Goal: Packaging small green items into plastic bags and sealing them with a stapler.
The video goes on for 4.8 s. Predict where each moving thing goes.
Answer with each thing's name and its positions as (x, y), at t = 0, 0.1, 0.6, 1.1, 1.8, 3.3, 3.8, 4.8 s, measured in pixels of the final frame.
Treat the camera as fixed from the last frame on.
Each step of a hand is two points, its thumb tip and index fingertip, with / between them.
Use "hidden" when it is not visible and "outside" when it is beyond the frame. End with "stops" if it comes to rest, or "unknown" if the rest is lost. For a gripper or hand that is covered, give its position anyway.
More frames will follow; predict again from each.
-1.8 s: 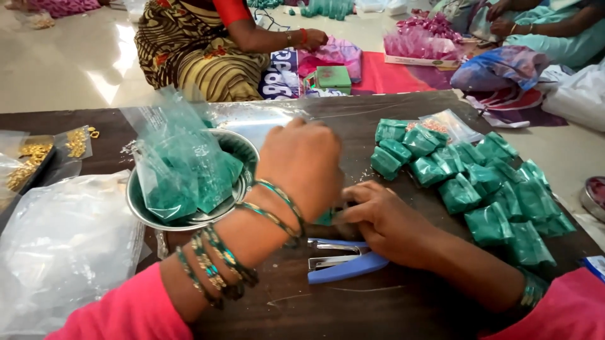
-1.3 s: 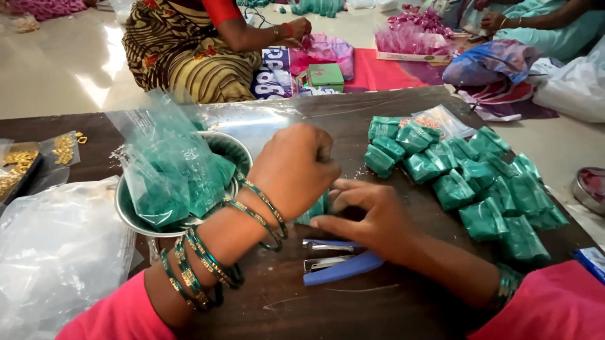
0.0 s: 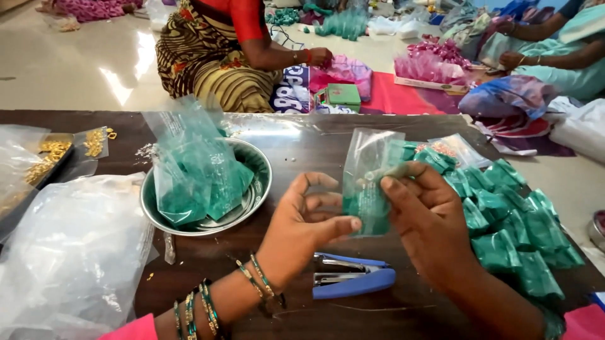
small clear plastic bag of green items: (369, 186) (367, 188) (366, 195) (351, 212) (358, 217) (350, 211) (342, 214) (339, 204)
left hand: (350, 221)/(333, 187) (356, 229)/(336, 195) (364, 241)/(351, 195) (354, 223)/(333, 198) (348, 219)/(346, 206) (342, 209)/(343, 195) (334, 202)/(332, 192) (331, 208)/(324, 207)
right hand: (394, 185)/(396, 176) (393, 186)/(395, 173) (385, 195)/(387, 181) (376, 202)/(379, 193) (383, 200)/(387, 188) (380, 206)/(387, 193) (363, 216)/(359, 218) (374, 217)/(370, 199)

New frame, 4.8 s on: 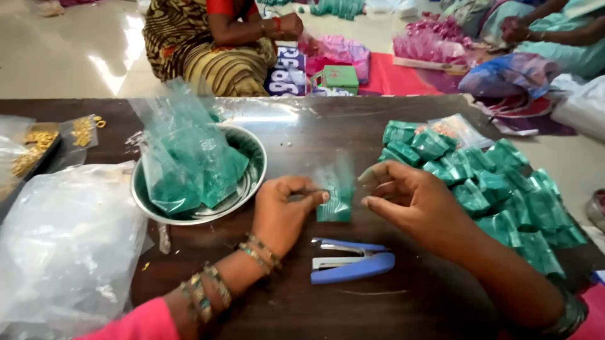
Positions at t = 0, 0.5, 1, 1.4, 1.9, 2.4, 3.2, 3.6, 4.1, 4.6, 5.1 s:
small clear plastic bag of green items: (334, 192) (331, 190) (335, 195) (339, 201) (336, 198) (338, 197) (331, 195) (332, 199) (334, 195) (344, 193) (346, 206)
left hand: (325, 197)/(318, 196) (321, 193)/(309, 201) (324, 196)/(317, 203) (330, 200)/(328, 201) (325, 195)/(323, 197) (328, 197)/(319, 199) (320, 197)/(316, 202) (319, 196)/(311, 199) (322, 194)/(312, 196) (335, 203)/(331, 195) (342, 207)/(324, 207)
right hand: (368, 204)/(365, 187) (371, 210)/(366, 196) (357, 207)/(349, 201) (357, 211)/(348, 192) (351, 233)/(340, 203) (355, 221)/(347, 209) (346, 209)/(341, 212) (353, 194)/(342, 206) (347, 212)/(341, 197) (361, 192)/(353, 182) (353, 208)/(350, 209)

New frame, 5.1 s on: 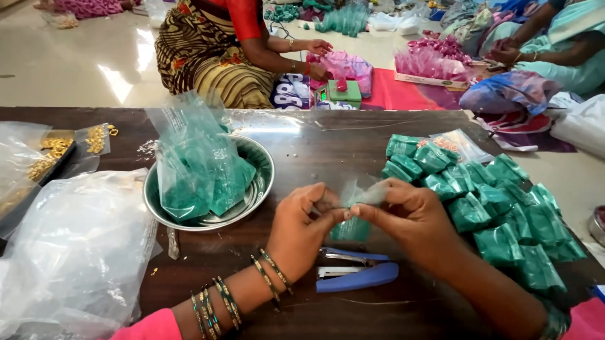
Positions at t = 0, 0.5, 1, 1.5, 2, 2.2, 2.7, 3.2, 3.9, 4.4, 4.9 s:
small clear plastic bag of green items: (354, 211) (372, 193) (366, 199) (363, 201) (368, 192) (365, 188) (373, 184) (371, 202) (375, 201) (363, 203) (370, 200)
left hand: (349, 212)/(332, 212) (329, 195)/(326, 184) (330, 196)/(328, 186) (332, 200)/(329, 191) (331, 199)/(329, 189) (332, 201)/(330, 191) (334, 204)/(330, 190) (340, 224)/(348, 210) (342, 222)/(345, 197) (360, 238)/(347, 188) (354, 229)/(355, 199)
right hand: (361, 213)/(358, 214) (377, 190)/(379, 183) (371, 198)/(365, 195) (370, 198)/(366, 191) (373, 190)/(367, 188) (376, 189)/(369, 184) (389, 173)/(369, 181) (356, 215)/(352, 210) (387, 188)/(369, 184) (378, 191)/(362, 188) (392, 178)/(377, 173)

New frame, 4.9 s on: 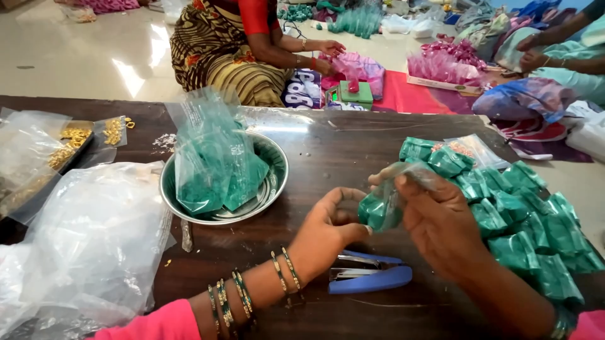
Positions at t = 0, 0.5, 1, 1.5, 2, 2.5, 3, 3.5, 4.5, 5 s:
small clear plastic bag of green items: (384, 202) (387, 201) (384, 200) (385, 209) (379, 208) (383, 204) (375, 201) (382, 198) (382, 198) (373, 214)
left hand: (366, 231)/(367, 200) (367, 221)/(369, 197) (354, 219)/(354, 200) (364, 228)/(372, 208) (353, 220)/(357, 213) (356, 220)/(361, 205) (380, 233)/(378, 219) (340, 208)/(342, 199) (349, 211)/(350, 179) (345, 207)/(353, 182)
right hand: (408, 181)/(393, 175) (408, 178)/(390, 174) (412, 181)/(392, 176) (400, 185)/(381, 185) (393, 190)/(375, 189) (405, 182)/(383, 178) (399, 184)/(382, 178) (393, 196)/(406, 209) (390, 192)/(388, 176) (379, 209)/(369, 199)

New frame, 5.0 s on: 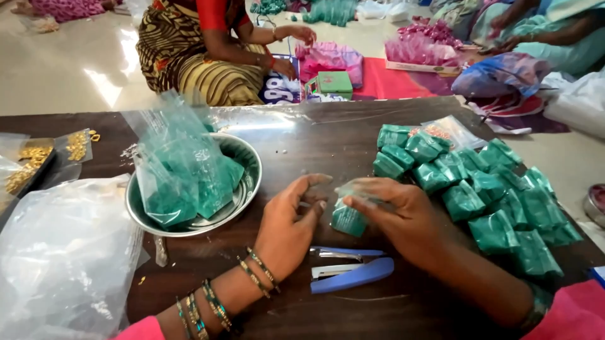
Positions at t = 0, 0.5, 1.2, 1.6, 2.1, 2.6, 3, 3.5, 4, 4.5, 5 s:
small clear plastic bag of green items: (350, 211) (352, 205) (351, 211) (355, 213) (361, 221) (348, 205) (324, 180) (329, 179) (328, 176) (326, 184) (330, 193)
left hand: (321, 205)/(327, 179) (319, 216)/(330, 180) (359, 245)/(359, 230) (355, 224)/(356, 228) (353, 222)/(359, 234) (346, 216)/(347, 217) (322, 191)/(314, 198) (326, 190)/(323, 195) (336, 203)/(331, 199) (337, 203)/(337, 194) (335, 212)/(337, 206)
right hand: (355, 206)/(345, 195) (358, 197)/(350, 181) (360, 198)/(349, 187) (362, 196)/(351, 191) (363, 200)/(352, 195) (391, 174)/(377, 159) (347, 220)/(361, 197) (352, 216)/(363, 187) (359, 213)/(374, 195) (351, 221)/(348, 191) (351, 218)/(345, 194)

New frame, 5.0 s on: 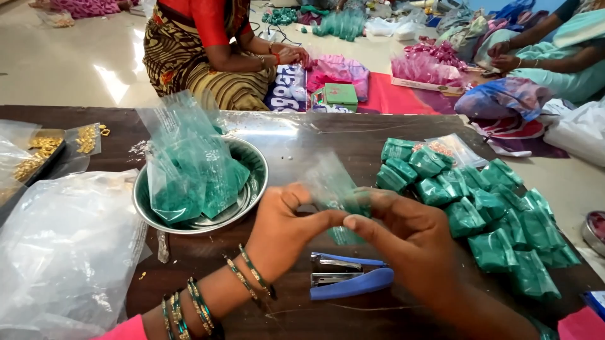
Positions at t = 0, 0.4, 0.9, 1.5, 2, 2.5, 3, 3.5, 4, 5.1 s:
small clear plastic bag of green items: (337, 199) (352, 208) (346, 203) (352, 199) (349, 207) (347, 206) (349, 205) (348, 211) (343, 209) (347, 212)
left hand: (340, 218)/(342, 213) (346, 224)/(345, 218) (340, 212)/(340, 210) (339, 207)/(341, 208) (331, 214)/(332, 208) (340, 218)/(337, 206) (336, 219)/(339, 202) (335, 221)/(341, 201) (343, 223)/(330, 220) (344, 219)/(333, 206)
right hand: (356, 225)/(351, 201) (372, 206)/(371, 198) (357, 229)/(353, 188) (369, 205)/(360, 202) (364, 207)/(353, 189) (359, 215)/(354, 176) (368, 213)/(356, 199) (361, 219)/(352, 210) (355, 218)/(357, 217) (359, 210)/(349, 194)

